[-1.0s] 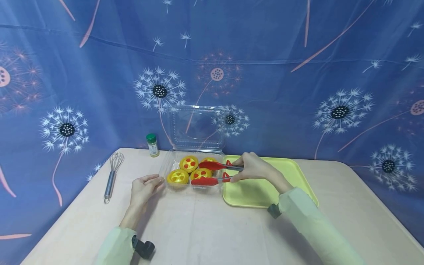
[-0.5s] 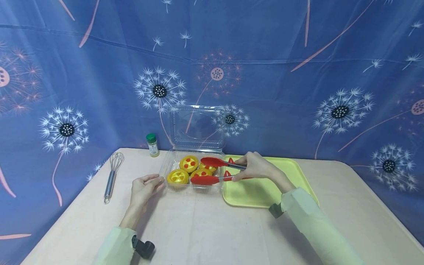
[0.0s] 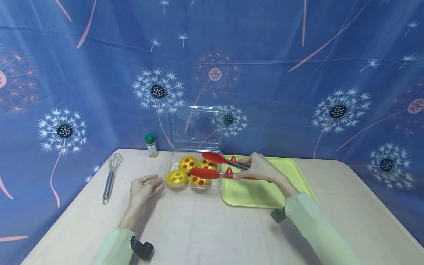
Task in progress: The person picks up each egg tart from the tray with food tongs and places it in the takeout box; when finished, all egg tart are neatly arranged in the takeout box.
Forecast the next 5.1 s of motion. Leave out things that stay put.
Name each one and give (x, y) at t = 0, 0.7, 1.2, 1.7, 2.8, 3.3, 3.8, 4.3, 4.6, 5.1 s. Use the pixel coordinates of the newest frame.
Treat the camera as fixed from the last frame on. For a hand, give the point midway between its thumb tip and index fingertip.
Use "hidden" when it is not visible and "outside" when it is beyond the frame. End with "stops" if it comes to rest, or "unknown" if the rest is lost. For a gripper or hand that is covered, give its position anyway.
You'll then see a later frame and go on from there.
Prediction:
red and steel food tongs: (229, 169) (280, 179) (337, 201) (365, 214) (360, 217) stops
left hand: (160, 180) (160, 180) (160, 180) (160, 180) (160, 180) (160, 180) (160, 178) (163, 176) (164, 167) (170, 156)
right hand: (238, 173) (291, 181) (350, 201) (373, 221) (365, 224) (363, 223) (329, 197) (265, 179) (235, 176) (226, 163)

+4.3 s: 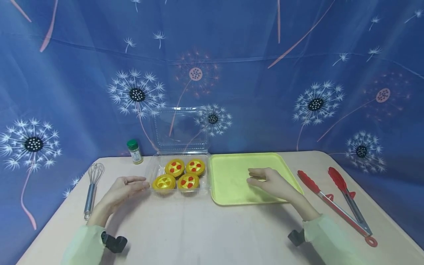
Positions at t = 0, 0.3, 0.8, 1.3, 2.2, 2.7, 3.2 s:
clear plastic hinged takeout box: (180, 155) (180, 155) (180, 155) (181, 155) (180, 159) (180, 168) (180, 173)
left hand: (149, 182) (149, 173) (155, 160) (158, 154) (157, 152) (156, 153) (156, 155)
right hand: (252, 176) (223, 175) (214, 162) (210, 153) (211, 150) (212, 154) (212, 154)

